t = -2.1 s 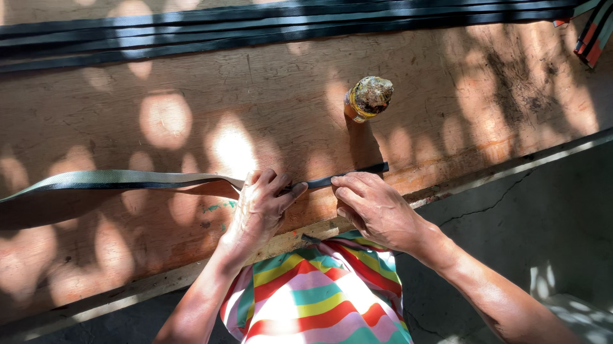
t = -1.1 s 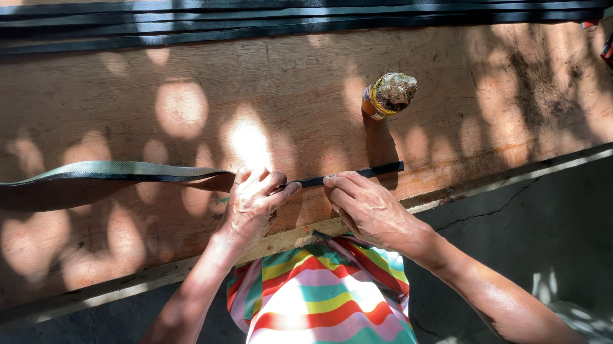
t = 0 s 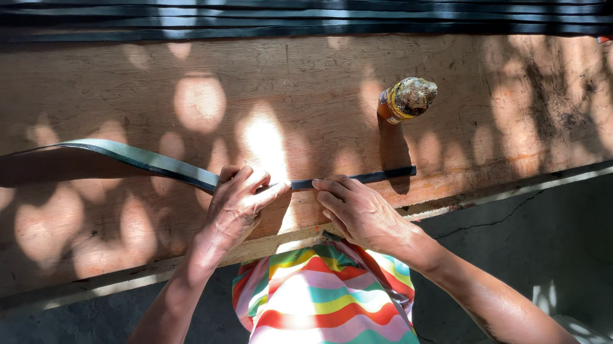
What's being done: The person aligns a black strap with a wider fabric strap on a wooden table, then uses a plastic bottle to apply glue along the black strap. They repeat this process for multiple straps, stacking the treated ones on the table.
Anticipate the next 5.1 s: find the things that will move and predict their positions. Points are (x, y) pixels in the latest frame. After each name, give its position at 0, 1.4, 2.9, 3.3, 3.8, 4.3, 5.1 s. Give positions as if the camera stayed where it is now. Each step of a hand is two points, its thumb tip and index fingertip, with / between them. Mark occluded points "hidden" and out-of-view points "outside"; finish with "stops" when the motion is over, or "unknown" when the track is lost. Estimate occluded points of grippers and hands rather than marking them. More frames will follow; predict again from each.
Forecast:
black strap with pale green fabric backing: (203, 179) (184, 185) (287, 176) (267, 177) (264, 177) (260, 176) (243, 181)
left hand: (263, 202)/(288, 187) (244, 207)/(269, 190) (338, 196)/(361, 180) (314, 195)/(342, 177) (313, 196)/(339, 179) (308, 199)/(335, 179) (296, 195)/(315, 182)
right hand: (327, 212)/(320, 196) (316, 203)/(295, 183) (394, 203)/(382, 182) (380, 207)/(374, 192) (378, 207)/(372, 191) (364, 211)/(351, 187) (353, 206)/(342, 183)

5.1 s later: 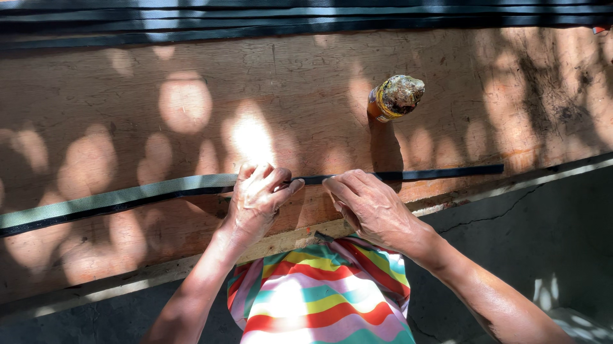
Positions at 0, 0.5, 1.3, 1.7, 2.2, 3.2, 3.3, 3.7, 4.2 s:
black strap with pale green fabric backing: (226, 182) (209, 184) (279, 184) (273, 185) (258, 187) (233, 188) (245, 189) (297, 175) (371, 173)
left hand: (282, 194)/(301, 181) (265, 198)/(284, 184) (251, 198)/(268, 185) (242, 199)/(259, 188) (236, 204)/(254, 189) (221, 201)/(229, 190) (217, 200)/(228, 190) (266, 200)/(282, 172) (352, 186)/(364, 175)
right hand: (338, 204)/(326, 182) (322, 209)/(316, 194) (304, 213)/(295, 198) (296, 212)/(289, 197) (276, 217)/(262, 197) (267, 202)/(238, 186) (287, 201)/(263, 186) (440, 191)/(438, 168) (393, 189)/(384, 170)

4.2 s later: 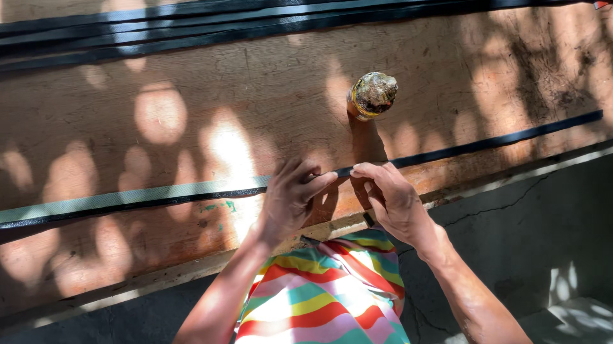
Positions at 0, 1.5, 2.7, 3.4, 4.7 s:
black strap with pale green fabric backing: (343, 172) (319, 175) (296, 179) (275, 182) (246, 193)
left hand: (325, 186)/(335, 175) (285, 193)/(306, 178) (265, 199)/(282, 183) (244, 203)/(259, 189) (220, 214)/(235, 197)
right hand: (367, 187)/(355, 169) (344, 201)/(332, 185) (322, 204)/(310, 183) (316, 209)/(296, 192) (283, 215)/(258, 197)

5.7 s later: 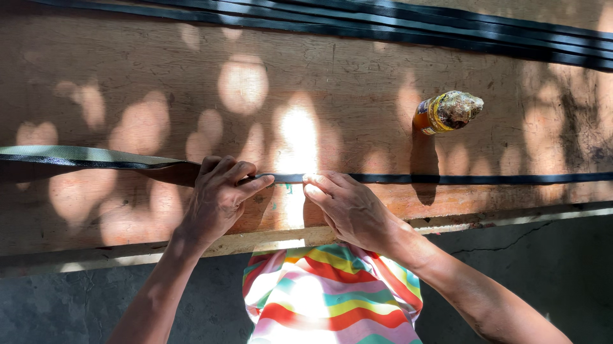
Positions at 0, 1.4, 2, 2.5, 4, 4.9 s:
black strap with pale green fabric backing: (289, 179) (408, 175) (398, 176) (387, 175) (354, 178) (338, 176)
left hand: (252, 191)/(270, 180) (371, 187)/(398, 176) (366, 189)/(393, 178) (345, 185)/(373, 175) (324, 190)/(346, 180) (295, 189)/(322, 180)
right hand: (325, 207)/(306, 190) (433, 196)/(426, 177) (415, 199)/(411, 179) (404, 205)/(405, 190) (375, 205)/(367, 178) (358, 205)/(355, 185)

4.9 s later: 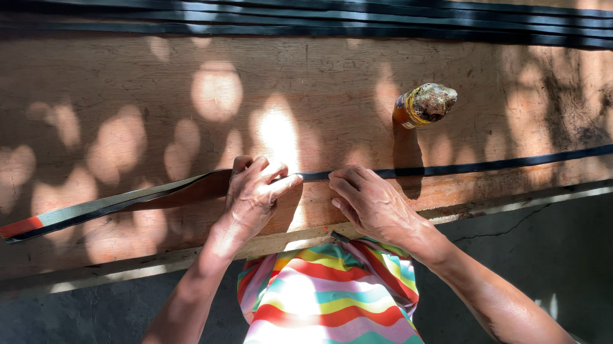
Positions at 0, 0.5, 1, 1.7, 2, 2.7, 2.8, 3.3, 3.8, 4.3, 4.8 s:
black strap with pale green fabric backing: (315, 176) (297, 177) (291, 178) (269, 178) (265, 180) (331, 175) (357, 174) (388, 172) (383, 173) (363, 172) (357, 172)
left hand: (275, 191)/(299, 181) (265, 188)/(287, 179) (258, 199)/(276, 183) (235, 194)/(249, 181) (238, 196)/(249, 183) (278, 197)/(289, 187) (305, 196)/(328, 180) (347, 181)/(377, 170) (345, 185)/(371, 172) (322, 186)/(351, 172) (320, 185)/(343, 173)
right hand: (336, 202)/(331, 183) (317, 205)/(311, 193) (315, 204)/(308, 190) (293, 205)/(281, 189) (288, 206)/(272, 184) (410, 186)/(394, 167) (447, 176)/(434, 153) (419, 190)/(404, 170) (410, 194)/(400, 170) (392, 199)/(380, 182) (383, 196)/(368, 177)

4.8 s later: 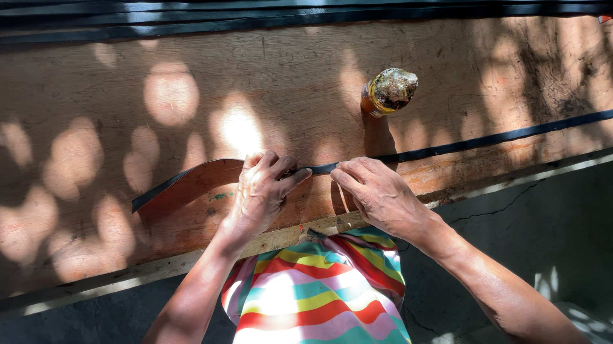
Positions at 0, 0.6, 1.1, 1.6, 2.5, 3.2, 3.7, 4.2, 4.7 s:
black strap with pale green fabric backing: (323, 169) (303, 169) (298, 172) (346, 168) (348, 169) (340, 168) (344, 167) (406, 158) (454, 148)
left hand: (287, 185)/(309, 171) (270, 184)/(287, 171) (260, 189)/(281, 175) (243, 193)/(265, 178) (239, 194)/(255, 183) (221, 203)/(230, 189) (213, 205)/(229, 188) (305, 185)/(320, 172) (320, 180)/(349, 168)
right hand: (350, 192)/(333, 174) (333, 196)/(319, 181) (333, 194)/(310, 176) (305, 201)/(299, 194) (296, 200)/(268, 181) (286, 206)/(267, 193) (264, 194)/(235, 181) (429, 165)/(416, 144) (387, 181)/(372, 164)

